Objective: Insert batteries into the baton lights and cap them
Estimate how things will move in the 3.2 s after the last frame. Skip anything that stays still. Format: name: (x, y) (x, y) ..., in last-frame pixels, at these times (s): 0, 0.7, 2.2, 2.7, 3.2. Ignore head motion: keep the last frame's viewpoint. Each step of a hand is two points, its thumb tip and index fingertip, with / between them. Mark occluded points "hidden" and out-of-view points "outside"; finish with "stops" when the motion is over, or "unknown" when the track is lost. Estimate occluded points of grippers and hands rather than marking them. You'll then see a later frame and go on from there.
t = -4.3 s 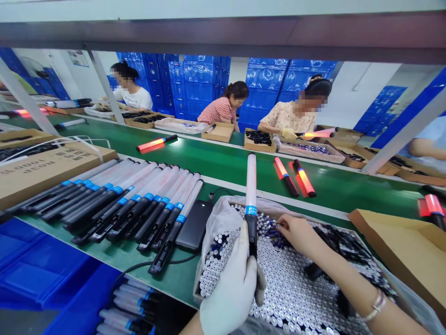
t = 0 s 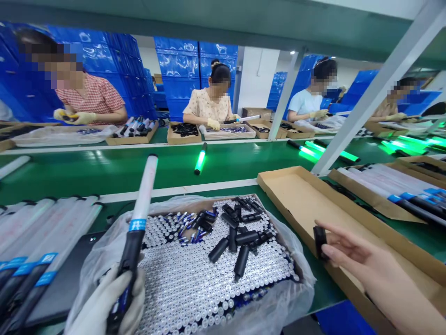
baton light with black handle: (137, 234) (126, 252) (90, 171) (190, 191) (190, 191)
black battery cover: (320, 242) (114, 303) hidden hidden hidden
left hand: (137, 278)/(129, 266) (113, 298)/(146, 273) (162, 167)/(162, 168) unknown
right hand: (321, 242)/(316, 223) (127, 306)/(110, 312) unknown

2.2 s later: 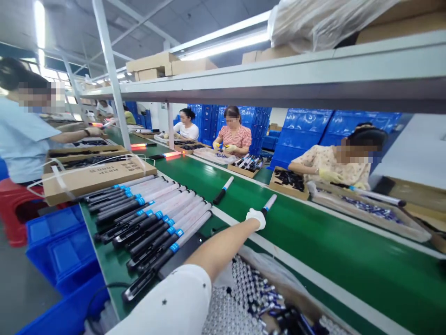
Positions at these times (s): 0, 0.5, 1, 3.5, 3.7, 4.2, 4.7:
baton light with black handle: (266, 209) outside stops
baton light with black handle: hidden hidden (168, 208) (243, 279) (250, 288) (245, 291) (251, 289)

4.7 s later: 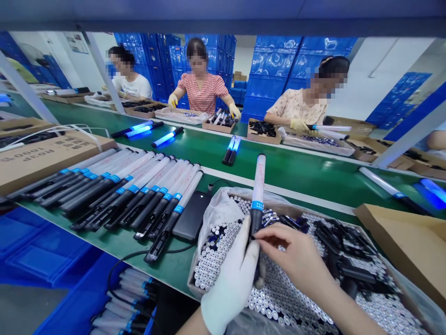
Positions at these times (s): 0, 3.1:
baton light with black handle: (257, 214) (268, 206)
left hand: (260, 242)/(247, 221) (249, 239)/(249, 223)
right hand: (259, 238)/(253, 237) (291, 265)/(281, 251)

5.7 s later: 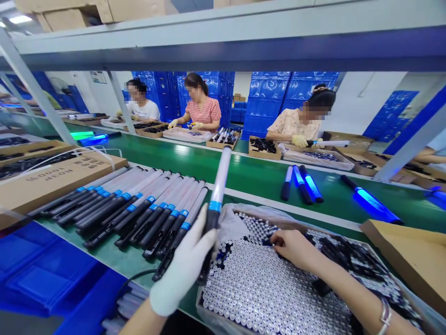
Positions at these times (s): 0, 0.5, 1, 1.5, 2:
baton light with black handle: (215, 210) (239, 220) (263, 228) (256, 227) hidden
small blue battery: (268, 242) (267, 254) (264, 271) hidden hidden

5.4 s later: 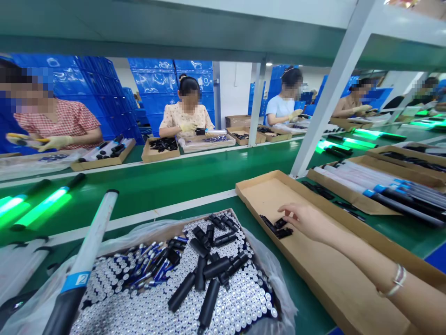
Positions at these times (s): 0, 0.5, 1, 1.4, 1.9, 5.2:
black battery cover: hidden (295, 222) outside outside outside hidden
right hand: (285, 217)/(276, 212) (292, 218)/(294, 221) outside/(135, 323) outside outside (156, 285)/(155, 286)

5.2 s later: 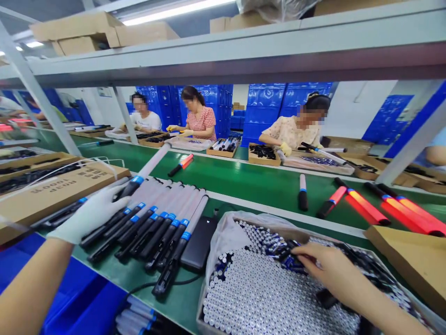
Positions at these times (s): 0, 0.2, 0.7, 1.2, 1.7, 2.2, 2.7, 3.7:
baton light with black handle: (137, 181) (202, 202) (254, 231) (257, 230) (257, 236) (262, 241) stops
small blue battery: hidden hidden (286, 258) (268, 285) hidden hidden hidden hidden
left hand: (136, 200)/(139, 187) (193, 216)/(199, 206) (247, 244)/(251, 236) (266, 266)/(259, 241) (269, 278)/(248, 241) (260, 265)/(252, 247) (265, 267)/(253, 244) (259, 255)/(257, 249)
right hand: (303, 260)/(293, 260) (280, 259)/(274, 261) (293, 265)/(288, 262) (272, 295)/(272, 300) (279, 245)/(272, 244) (289, 245)/(289, 246) (279, 245)/(273, 245) (295, 265)/(273, 266)

